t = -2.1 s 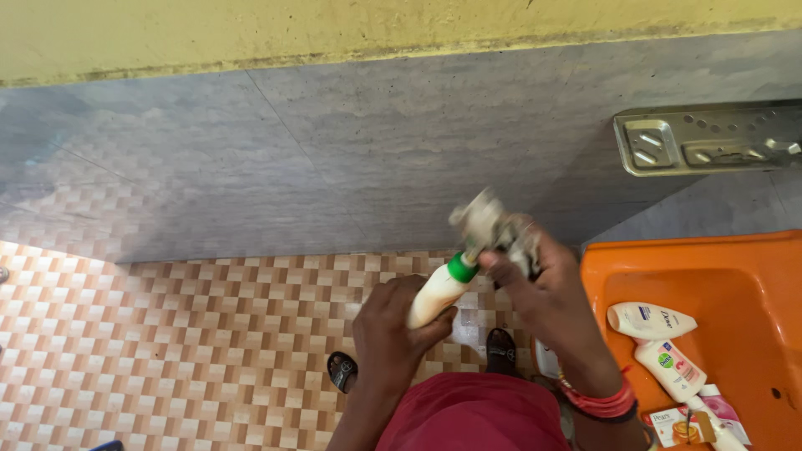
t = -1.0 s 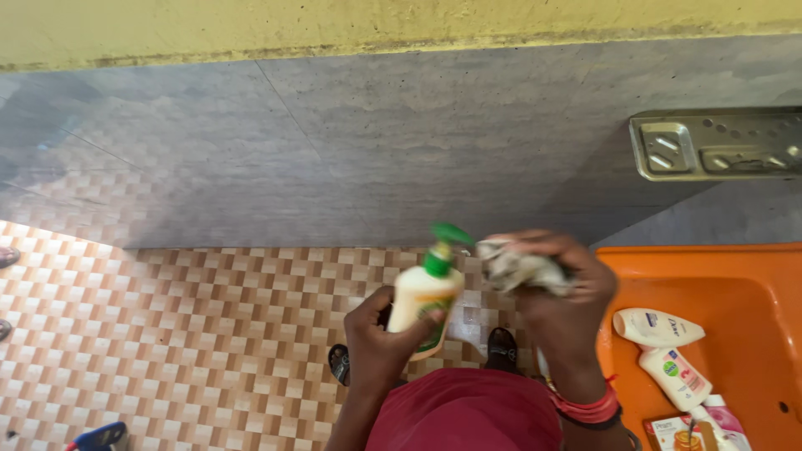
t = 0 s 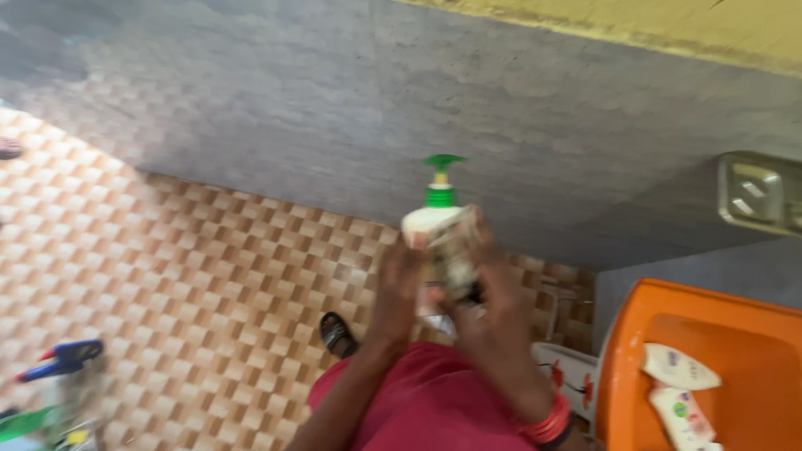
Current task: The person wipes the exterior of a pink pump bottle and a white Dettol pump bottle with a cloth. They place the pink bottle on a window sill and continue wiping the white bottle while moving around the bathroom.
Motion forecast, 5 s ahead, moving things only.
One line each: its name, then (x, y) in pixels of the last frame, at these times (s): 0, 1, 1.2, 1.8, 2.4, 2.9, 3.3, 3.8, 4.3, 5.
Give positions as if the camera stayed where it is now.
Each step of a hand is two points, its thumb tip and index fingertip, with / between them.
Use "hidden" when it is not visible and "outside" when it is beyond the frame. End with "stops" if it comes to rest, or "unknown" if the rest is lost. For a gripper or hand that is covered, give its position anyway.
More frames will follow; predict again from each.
white Dettol pump bottle with green pump: (430, 236) (373, 242) (369, 248) (377, 249) (423, 276) (394, 260) (419, 277) (408, 281) (393, 271) (411, 270)
crumpled grey-beige cloth: (456, 259) (426, 318) (418, 364) (433, 318) (446, 363) (511, 322) (459, 267) (435, 253) (407, 243) (451, 245)
left hand: (417, 236)/(431, 227) (323, 240)/(368, 206) (320, 240)/(361, 207) (333, 240)/(371, 211) (385, 253)/(427, 231) (369, 245)/(391, 236) (416, 268)/(420, 247) (364, 278)/(412, 260) (354, 259)/(391, 246) (404, 264)/(418, 254)
right hand: (429, 288)/(450, 235) (416, 338)/(411, 315) (422, 350)/(407, 335) (439, 327)/(436, 300) (439, 356)/(430, 330) (518, 332)/(512, 299) (442, 299)/(459, 254) (437, 269)/(427, 241) (415, 261)/(408, 233) (447, 252)/(452, 233)

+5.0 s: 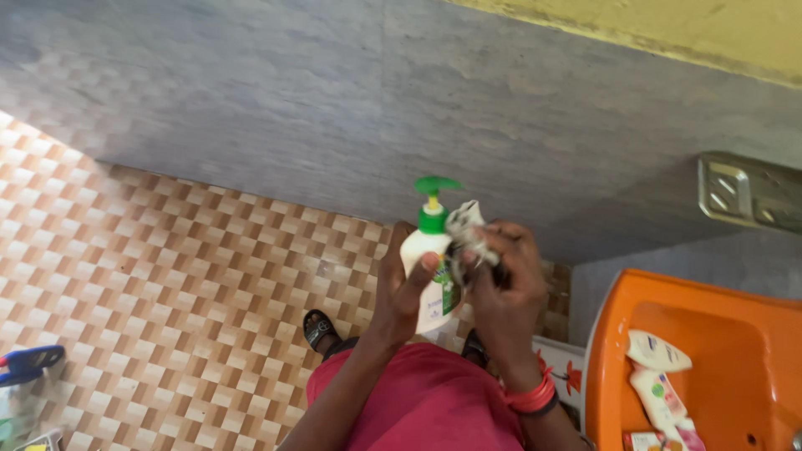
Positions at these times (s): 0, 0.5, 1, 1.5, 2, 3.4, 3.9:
white Dettol pump bottle with green pump: (430, 266) (437, 274) (433, 287) (419, 292) (460, 312) (456, 205) (332, 215)
crumpled grey-beige cloth: (471, 241) (489, 264) (484, 283) (448, 293) (509, 313) (506, 242) (402, 247)
left hand: (428, 259)/(433, 250) (473, 294)/(452, 259) (428, 301)/(433, 284) (411, 328)/(433, 244) (442, 294)/(488, 260) (411, 181)/(455, 164) (262, 219)/(317, 177)
right hand: (466, 248)/(472, 229) (483, 259)/(482, 243) (473, 281)/(477, 267) (443, 292)/(447, 272) (519, 317)/(518, 293) (511, 253)/(510, 224) (398, 244)/(403, 222)

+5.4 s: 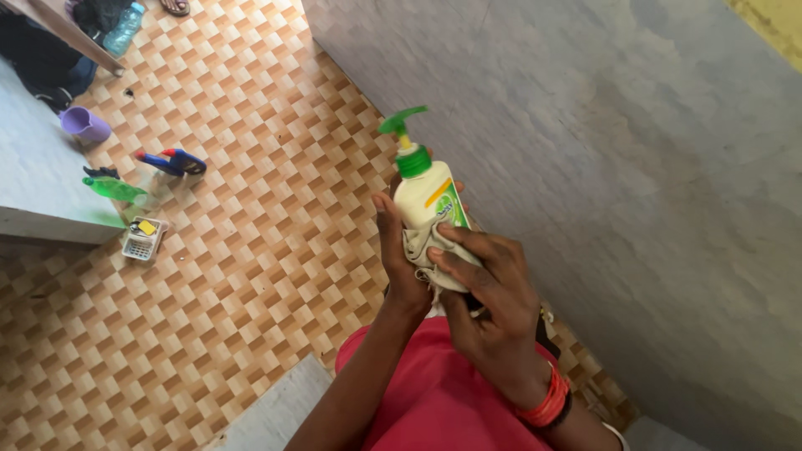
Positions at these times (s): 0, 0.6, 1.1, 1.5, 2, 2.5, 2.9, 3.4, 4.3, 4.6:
white Dettol pump bottle with green pump: (430, 205) (375, 205) (332, 226) (199, 271) (112, 270) outside outside outside outside outside
crumpled grey-beige cloth: (439, 254) (402, 263) (349, 261) (262, 267) (90, 242) outside outside outside outside outside
left hand: (368, 202)/(422, 164) (320, 212)/(361, 159) (289, 231)/(324, 180) (122, 299)/(173, 230) (44, 287)/(105, 254) outside outside outside outside outside
right hand: (454, 274)/(440, 248) (419, 273)/(386, 252) (362, 265)/(328, 241) (264, 276)/(242, 251) (81, 238)/(56, 225) outside outside outside outside outside

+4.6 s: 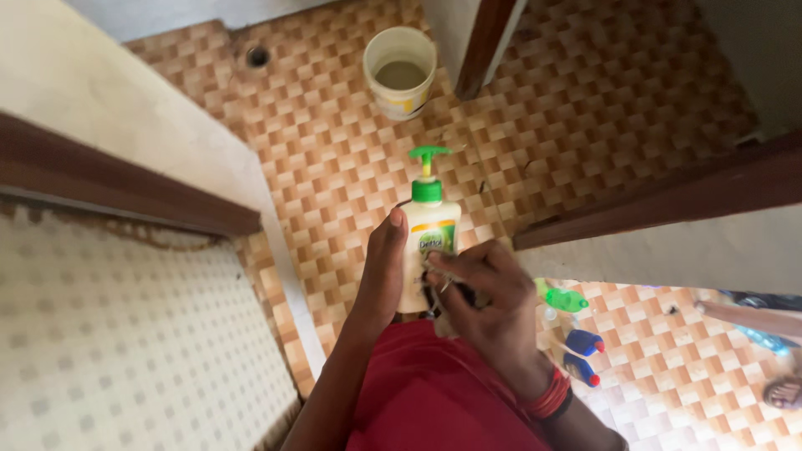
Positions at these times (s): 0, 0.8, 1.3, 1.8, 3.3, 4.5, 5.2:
white Dettol pump bottle with green pump: (427, 246) (439, 155) (521, 135) (453, 214) (469, 277) (431, 15) (477, 16)
crumpled grey-beige cloth: (449, 298) (479, 205) (523, 204) (446, 303) (427, 295) (455, 54) (515, 5)
left hand: (392, 212)/(438, 211) (405, 104)/(460, 119) (536, 60)/(572, 131) (482, 157)/(495, 210) (460, 232)/(494, 289) outside outside
right hand: (436, 276)/(435, 250) (475, 188)/(483, 172) (513, 194)/(548, 185) (469, 298)/(485, 304) (429, 313)/(438, 283) (473, 35)/(472, 18) (519, 1)/outside

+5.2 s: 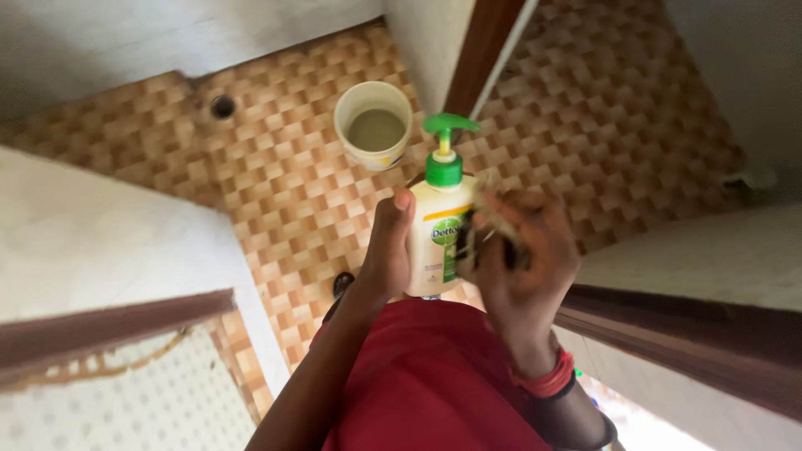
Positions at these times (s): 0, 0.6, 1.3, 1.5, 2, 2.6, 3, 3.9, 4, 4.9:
white Dettol pump bottle with green pump: (440, 231) (435, 245) (461, 187) (464, 162) (420, 126) (422, 98) (410, 75) (331, 90) (334, 91) (305, 70)
crumpled grey-beige cloth: (484, 238) (486, 243) (488, 232) (501, 182) (392, 153) (373, 131) (373, 122) (312, 100) (285, 133) (277, 99)
left hand: (399, 194)/(457, 188) (392, 207)/(439, 192) (425, 138)/(474, 144) (442, 108)/(489, 130) (408, 70)/(449, 114) (414, 60)/(450, 83) (407, 30)/(444, 42) (327, 81)/(367, 74) (330, 60)/(364, 51) (293, 41)/(327, 57)
right hand: (488, 226)/(484, 194) (478, 224)/(471, 201) (497, 219)/(492, 186) (511, 161)/(516, 136) (404, 159)/(409, 130) (387, 137)/(389, 102) (388, 133)/(388, 96) (337, 96)/(341, 65) (298, 148)/(301, 112) (288, 110)/(288, 70)

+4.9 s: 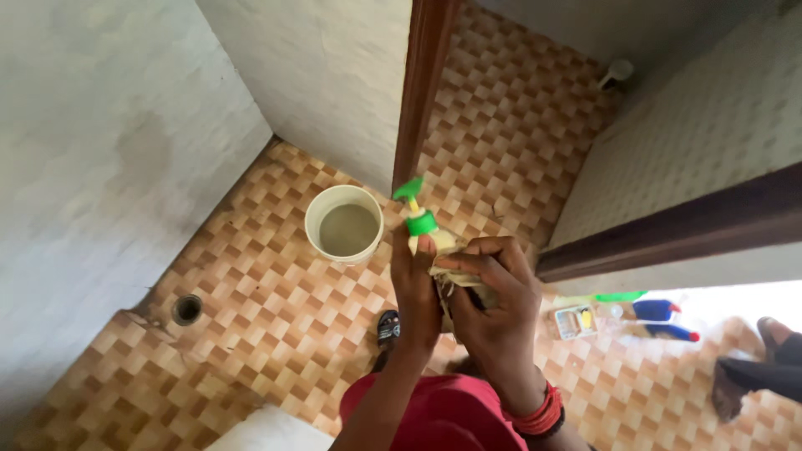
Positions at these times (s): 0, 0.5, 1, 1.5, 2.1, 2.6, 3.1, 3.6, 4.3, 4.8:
white Dettol pump bottle with green pump: (434, 248) (431, 241) (425, 240) (433, 233) (431, 246) (405, 227) (399, 243) (395, 257) (399, 257) (363, 249)
crumpled grey-beige cloth: (457, 291) (459, 285) (455, 275) (458, 323) (457, 289) (447, 287) (451, 272) (446, 279) (444, 285) (402, 316)
left hand: (423, 236)/(429, 223) (425, 234)/(424, 212) (416, 235)/(421, 215) (391, 206)/(430, 168) (403, 233)/(428, 196) (361, 213)/(389, 193) (362, 222)/(403, 205) (353, 233)/(403, 215) (358, 236)/(400, 229) (320, 239)/(360, 218)
right hand: (465, 292)/(456, 263) (471, 287)/(460, 256) (458, 273)/(451, 247) (473, 327)/(454, 295) (457, 302)/(434, 268) (452, 284)/(427, 261) (443, 263)/(444, 234) (469, 284)/(450, 256) (450, 314)/(450, 274) (411, 333)/(399, 311)

